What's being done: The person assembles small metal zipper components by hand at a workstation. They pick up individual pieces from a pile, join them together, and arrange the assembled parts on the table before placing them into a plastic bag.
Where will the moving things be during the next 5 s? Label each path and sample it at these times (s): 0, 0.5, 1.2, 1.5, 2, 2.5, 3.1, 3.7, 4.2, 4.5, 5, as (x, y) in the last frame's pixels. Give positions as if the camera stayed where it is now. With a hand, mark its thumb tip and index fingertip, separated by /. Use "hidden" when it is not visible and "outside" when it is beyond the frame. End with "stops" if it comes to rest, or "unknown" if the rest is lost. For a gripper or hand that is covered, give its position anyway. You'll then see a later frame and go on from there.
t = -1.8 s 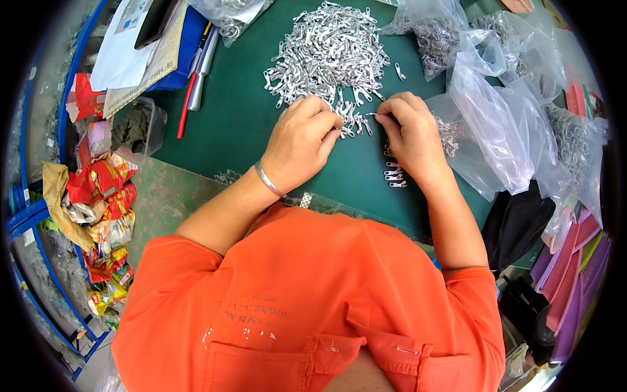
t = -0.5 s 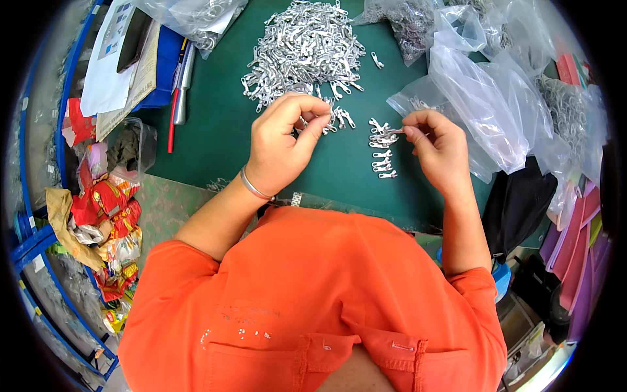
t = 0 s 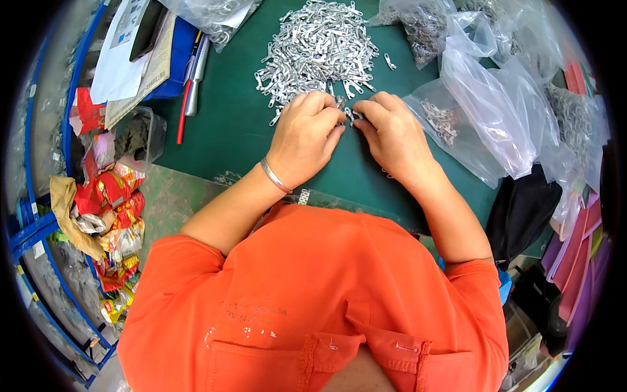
silver zipper slider: (350, 116) (363, 121) (390, 156) hidden hidden hidden hidden hidden hidden hidden hidden
silver zipper slider: hidden (349, 124) (353, 154) (347, 154) (347, 153) (398, 159) hidden hidden hidden hidden hidden
silver zipper slider: hidden hidden hidden hidden hidden (332, 128) (349, 147) (361, 146) (362, 153) (364, 154) (369, 153)
left hand: (338, 129)/(341, 120) (340, 128)/(344, 119) (343, 161)/(346, 153) (339, 157)/(339, 148) (324, 139)/(331, 133) (334, 133)/(331, 123) (338, 136)/(339, 128) (337, 126)/(338, 121) (357, 157)/(357, 151) (358, 155)/(356, 157) (359, 151)/(359, 153)
right hand: (363, 122)/(362, 113) (375, 114)/(368, 101) (404, 152)/(406, 149) (417, 149)/(419, 144) (368, 155)/(365, 148) (409, 157)/(412, 145) (368, 140)/(367, 136) (371, 151)/(373, 137) (373, 155)/(375, 134) (382, 155)/(377, 131) (381, 150)/(381, 139)

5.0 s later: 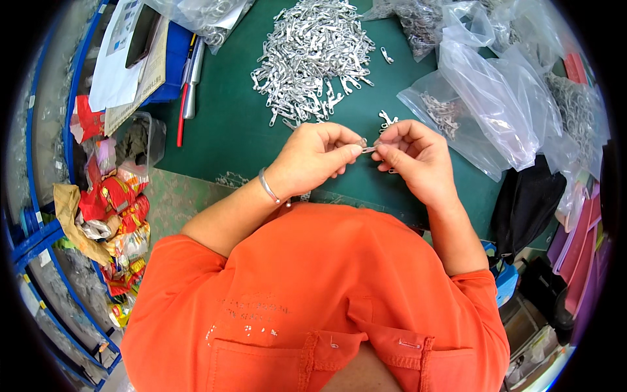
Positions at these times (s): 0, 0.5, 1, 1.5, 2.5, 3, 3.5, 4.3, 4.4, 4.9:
silver zipper slider: (368, 149) (398, 151) hidden hidden hidden hidden hidden hidden hidden hidden
silver zipper slider: hidden hidden hidden hidden hidden (357, 101) (383, 118) hidden hidden hidden
left hand: (358, 147)/(359, 149) (357, 153)/(359, 148) (364, 156)/(366, 151) (369, 151)/(371, 147) (322, 123)/(318, 112) (319, 101)/(323, 93) (324, 98)/(322, 92) (341, 111)/(340, 105) stops
right hand: (381, 145)/(380, 134) (409, 148)/(406, 142) (388, 162)/(389, 153) (377, 152)/(384, 145) (397, 131)/(390, 122) (376, 97)/(367, 93) (394, 116)/(392, 109) (369, 100)/(365, 94) (378, 105)/(377, 99) (377, 88)/(376, 83)

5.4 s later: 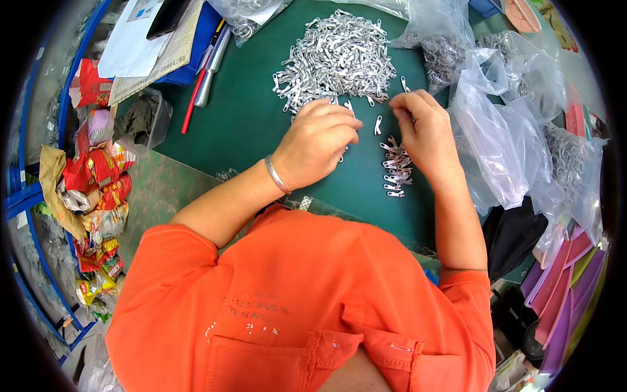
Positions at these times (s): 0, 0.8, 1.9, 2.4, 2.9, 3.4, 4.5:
silver zipper slider: (378, 124) (396, 153) hidden hidden hidden hidden hidden
silver zipper slider: hidden (359, 132) (349, 133) (356, 132) (361, 145) (358, 148) hidden
silver zipper slider: hidden hidden (355, 121) (368, 122) (385, 144) hidden hidden
silver zipper slider: (370, 100) (370, 100) (370, 100) (370, 100) (370, 100) (370, 100) (392, 108)
left hand: (342, 137)/(351, 139) (349, 141)/(353, 131) (342, 136)/(342, 128) (344, 135)/(344, 131) (342, 133)/(344, 129) (338, 151)/(341, 143) (352, 138)/(351, 129)
right hand: (396, 114)/(393, 107) (412, 151)/(407, 146) (368, 122)/(361, 117) (381, 122)/(377, 116) (391, 143)/(388, 138) (371, 144)/(366, 140) (404, 108)/(403, 102)

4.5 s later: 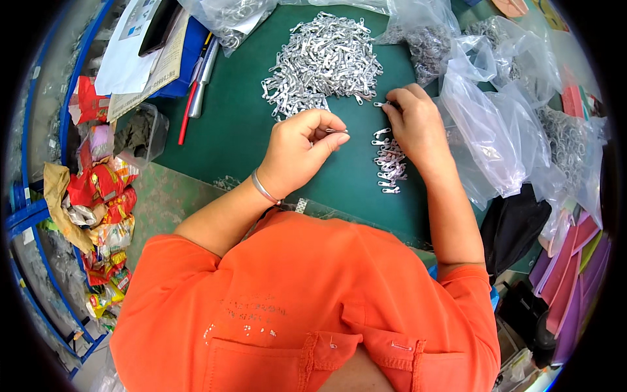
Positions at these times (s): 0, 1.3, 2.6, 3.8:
silver zipper slider: hidden hidden (354, 130) (382, 150)
silver zipper slider: hidden hidden (334, 139) (370, 167)
left hand: (342, 137)/(340, 129) (314, 148)/(319, 136) (327, 143)/(325, 138) (360, 163)/(364, 156)
right hand: (393, 103)/(392, 97) (344, 155)/(331, 146) (383, 126)/(380, 120) (389, 149)/(389, 140)

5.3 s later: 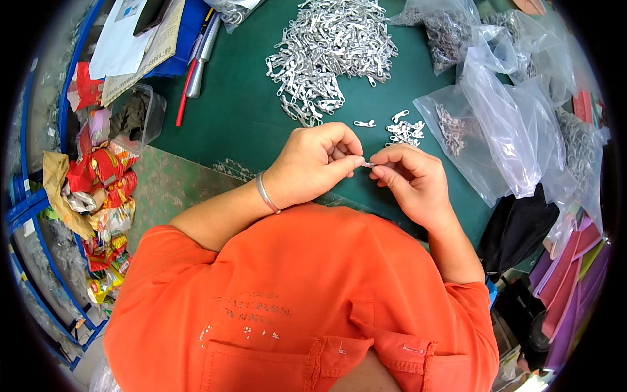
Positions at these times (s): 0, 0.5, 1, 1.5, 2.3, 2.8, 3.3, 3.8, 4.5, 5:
silver zipper slider: (367, 164) (371, 161) (393, 128) hidden hidden hidden hidden hidden hidden hidden
silver zipper slider: hidden hidden hidden hidden hidden hidden (332, 134) (349, 135) (350, 134) (361, 115)
left hand: (356, 161)/(355, 154) (359, 157)/(361, 151) (338, 140)/(335, 127) (342, 132)/(341, 123) (340, 133)/(346, 110) (321, 138)/(320, 126) (333, 140)/(331, 127) (338, 139)/(341, 136) (331, 148)/(332, 135) (332, 147)/(331, 144)
right hand: (375, 168)/(374, 161) (383, 162)/(382, 154) (408, 134)/(405, 124) (372, 122)/(371, 114) (384, 135)/(386, 130) (338, 142)/(336, 133) (373, 131)/(365, 118) (369, 131)/(370, 126) (365, 141)/(364, 133) (396, 118)/(395, 112)

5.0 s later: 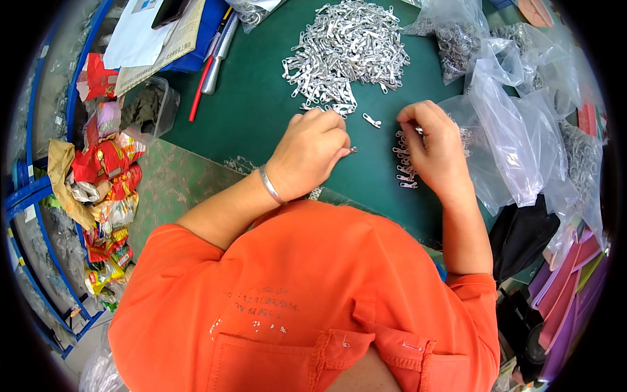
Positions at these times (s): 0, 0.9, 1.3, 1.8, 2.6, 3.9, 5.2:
silver zipper slider: (354, 149) (373, 138) (379, 142) (349, 147) (341, 162) (353, 170) (353, 170)
silver zipper slider: hidden hidden hidden (324, 137) (326, 132) (345, 157) (345, 157)
silver zipper slider: hidden hidden hidden hidden hidden (344, 116) (353, 145)
left hand: (342, 150)/(342, 147) (365, 130)/(365, 129) (366, 133)/(367, 130) (322, 139)/(324, 126) (322, 137)/(325, 131) (337, 121)/(333, 117) (341, 141)/(341, 135)
right hand: (405, 125)/(405, 119) (380, 147)/(383, 132) (389, 140)/(391, 136) (363, 151)/(362, 144) (358, 163)/(350, 159) (357, 132)/(347, 124) (372, 146)/(367, 139)

